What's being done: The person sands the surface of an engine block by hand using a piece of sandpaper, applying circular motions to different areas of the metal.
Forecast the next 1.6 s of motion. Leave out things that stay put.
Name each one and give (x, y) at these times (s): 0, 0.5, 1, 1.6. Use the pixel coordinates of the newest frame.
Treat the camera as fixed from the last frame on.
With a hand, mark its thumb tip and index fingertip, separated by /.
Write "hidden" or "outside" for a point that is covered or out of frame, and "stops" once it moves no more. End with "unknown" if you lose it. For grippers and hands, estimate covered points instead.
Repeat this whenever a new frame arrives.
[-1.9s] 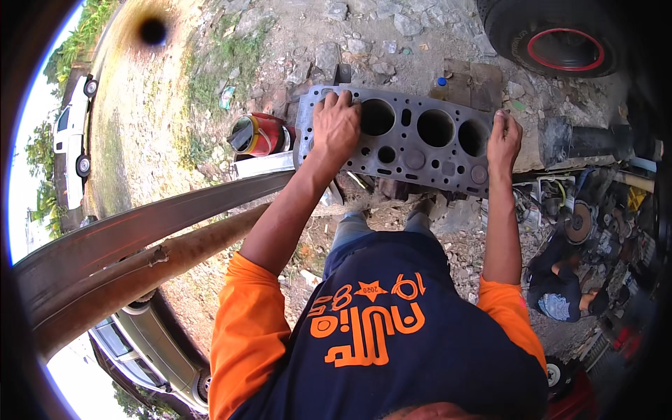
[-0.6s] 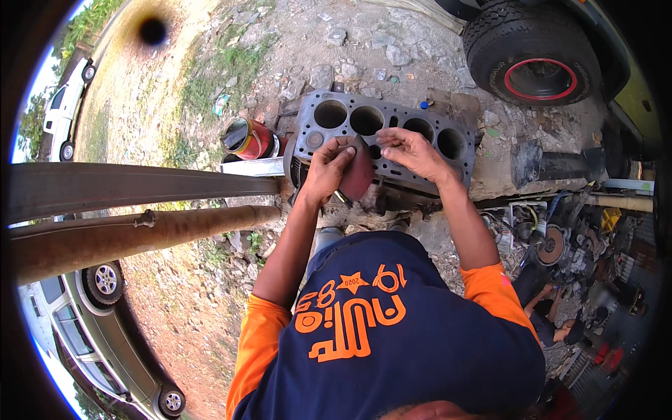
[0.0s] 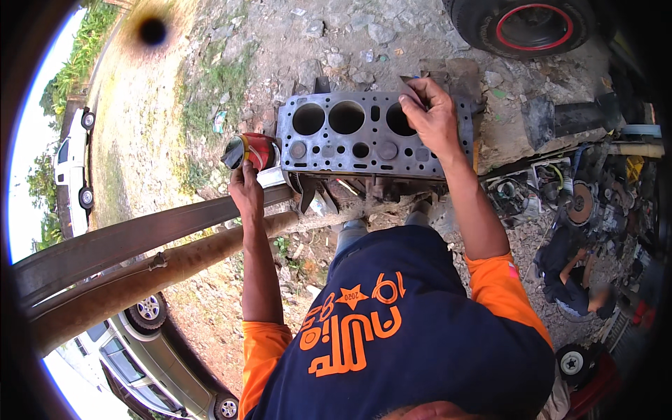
reddish-brown sandpaper with gray backing: (414, 91) (409, 81) (388, 90) (364, 89)
left hand: (245, 161)/(251, 163) (123, 230)/(112, 234) (84, 274)/(72, 304) (79, 281)/(70, 308)
right hand: (398, 102)/(397, 94) (389, 105)/(379, 98) (394, 110)/(377, 99) (371, 110)/(360, 99)

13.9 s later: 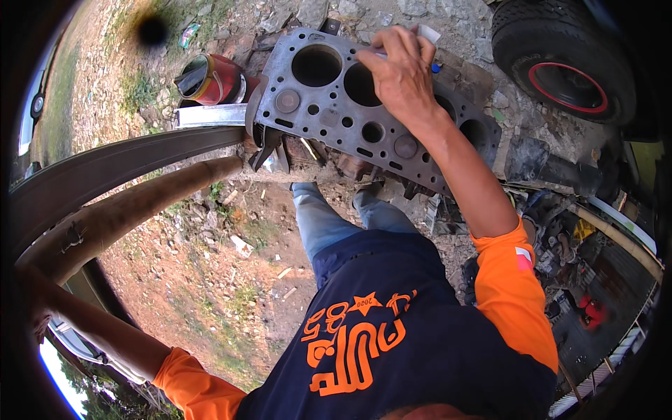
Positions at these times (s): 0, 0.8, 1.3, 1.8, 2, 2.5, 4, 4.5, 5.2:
reddish-brown sandpaper with gray backing: (412, 41) (414, 48) (419, 46) (430, 48) (431, 46) (432, 47) (428, 38) (432, 46) (439, 50)
right hand: (372, 69)/(359, 64) (379, 65)/(367, 61) (383, 69)/(371, 63) (396, 70)/(385, 66) (396, 71)/(385, 66) (393, 68)/(382, 61) (394, 72)/(383, 67) (394, 75)/(389, 74) (403, 76)/(392, 74)

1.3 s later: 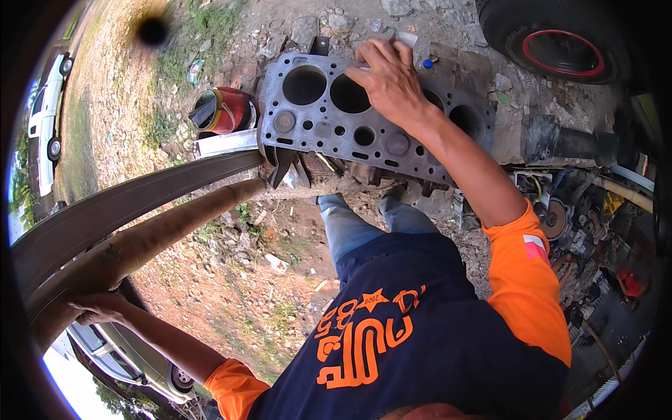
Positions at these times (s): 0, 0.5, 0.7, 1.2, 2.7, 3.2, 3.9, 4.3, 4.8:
reddish-brown sandpaper with gray backing: (395, 45) (405, 45) (405, 43) (406, 43) (401, 36) (407, 42) (413, 45) (414, 45) (394, 35)
left hand: (67, 289)/(76, 307) (83, 278)/(90, 285) (86, 277)/(92, 288) (89, 277)/(94, 288) stops
right hand: (367, 75)/(355, 72) (378, 73)/(367, 71) (378, 74)/(367, 71) (375, 72)/(364, 68) (377, 76)/(366, 73) (377, 78)/(373, 78) (385, 77)/(376, 78) (385, 77)/(375, 74) (376, 73)/(363, 71)

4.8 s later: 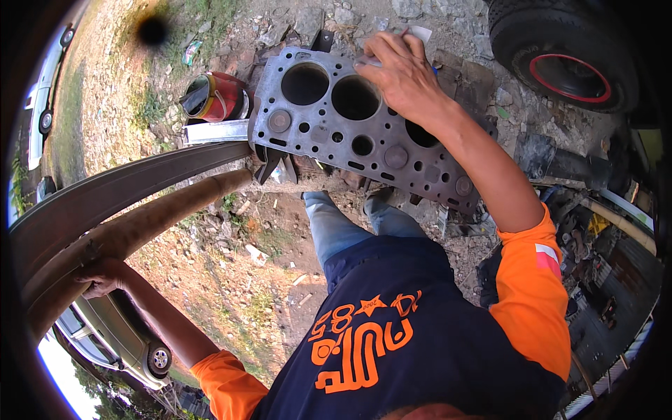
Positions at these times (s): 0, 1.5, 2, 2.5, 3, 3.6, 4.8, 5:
reddish-brown sandpaper with gray backing: (406, 40) (428, 54) (404, 38) (422, 44) (415, 39) (406, 35) (403, 35) (424, 51)
right hand: (381, 77)/(368, 73) (390, 84)/(381, 79) (377, 75)/(368, 72) (388, 76)/(373, 67) (383, 76)/(376, 72) (381, 71)/(369, 66) (380, 73)/(368, 69) (388, 79)/(380, 76)

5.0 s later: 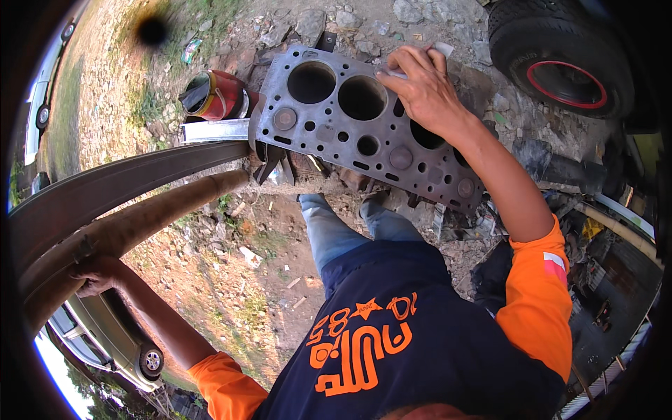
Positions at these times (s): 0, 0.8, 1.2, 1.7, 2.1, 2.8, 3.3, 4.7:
reddish-brown sandpaper with gray backing: (428, 56) (411, 38) (415, 47) (426, 51) (407, 39) (407, 40) (436, 62) (422, 47)
right hand: (392, 81)/(384, 78) (386, 74)/(374, 68) (387, 81)/(374, 75) (391, 83)/(380, 79) (382, 78)/(370, 73) (383, 78)/(370, 75) (397, 86)/(385, 80) (390, 83)/(382, 82)

